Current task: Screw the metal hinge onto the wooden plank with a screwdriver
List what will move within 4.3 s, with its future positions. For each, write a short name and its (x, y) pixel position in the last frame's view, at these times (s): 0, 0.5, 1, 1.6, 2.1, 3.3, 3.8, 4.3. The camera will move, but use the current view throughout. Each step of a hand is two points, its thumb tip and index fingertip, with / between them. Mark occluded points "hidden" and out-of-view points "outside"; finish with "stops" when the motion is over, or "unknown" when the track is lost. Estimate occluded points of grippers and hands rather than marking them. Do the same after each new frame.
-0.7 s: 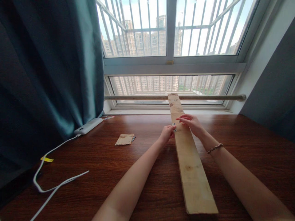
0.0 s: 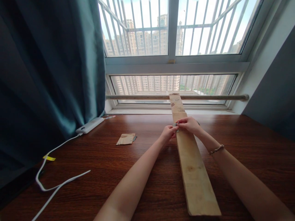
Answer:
small metal hinge: (177, 128) (174, 126) (174, 126) (173, 126) (168, 124) (122, 135) (122, 136) (124, 138)
left hand: (179, 127)/(176, 131) (179, 128)/(177, 129) (179, 128)/(178, 129) (180, 128)/(177, 130) (173, 124)/(171, 127) (122, 136)/(123, 138) (123, 134)/(122, 138) (125, 137)/(124, 139)
right hand: (177, 125)/(176, 124) (176, 125)/(176, 124) (176, 124)/(176, 124) (176, 120)/(177, 120) (179, 119)/(179, 118) stops

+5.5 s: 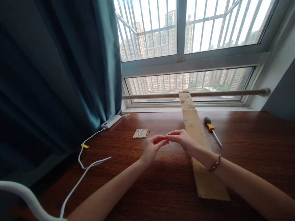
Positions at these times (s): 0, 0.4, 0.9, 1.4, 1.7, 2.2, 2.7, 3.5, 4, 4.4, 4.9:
black and yellow screwdriver: (212, 130) (212, 130) (212, 130) (212, 130) (212, 130) (212, 130) (212, 130) (212, 130) (212, 130) (212, 129) (193, 134)
small metal screws: (166, 136) (166, 138) (166, 139) (165, 139) (166, 140) (156, 135) (151, 132) stops
left hand: (168, 141)/(168, 139) (168, 141)/(167, 142) (167, 141)/(166, 142) (166, 140)/(167, 142) (168, 143)/(168, 142) (149, 134)/(149, 135) (149, 133)/(149, 134) (172, 138)/(171, 141) (181, 148)/(177, 153) (181, 150)/(178, 153) (179, 141)/(182, 131)
right hand: (167, 137)/(166, 140) (165, 139)/(165, 137) (165, 140)/(163, 137) (165, 140)/(164, 141) (165, 140)/(165, 141) (166, 138)/(166, 135) (168, 137)/(167, 136) (168, 130)/(175, 140) (211, 129)/(217, 131) (213, 132)/(215, 135) (197, 139)/(200, 142)

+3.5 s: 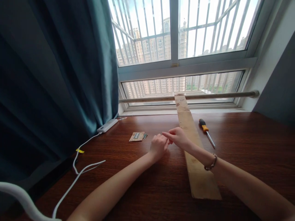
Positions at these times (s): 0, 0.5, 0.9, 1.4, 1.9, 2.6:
black and yellow screwdriver: (206, 131) (206, 131) (206, 130) (185, 137) (144, 119) (126, 133)
left hand: (168, 141)/(167, 143) (176, 151)/(172, 155) (176, 153)/(174, 156) (173, 143)/(175, 134) (144, 123)/(143, 120) (125, 136)/(124, 135)
right hand: (163, 133)/(169, 142) (205, 131)/(211, 132) (208, 134)/(210, 136) (189, 141)/(193, 144) (190, 134)/(188, 144) (191, 133)/(189, 142)

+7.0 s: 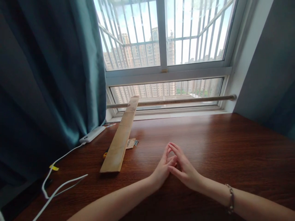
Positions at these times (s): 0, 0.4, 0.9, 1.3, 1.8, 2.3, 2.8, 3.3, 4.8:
left hand: (174, 157)/(170, 143) (181, 182)/(183, 162) (185, 182)/(189, 179) (185, 182)/(189, 180) stops
right hand: (169, 168)/(169, 146) (172, 192)/(161, 169) (171, 193)/(160, 177) stops

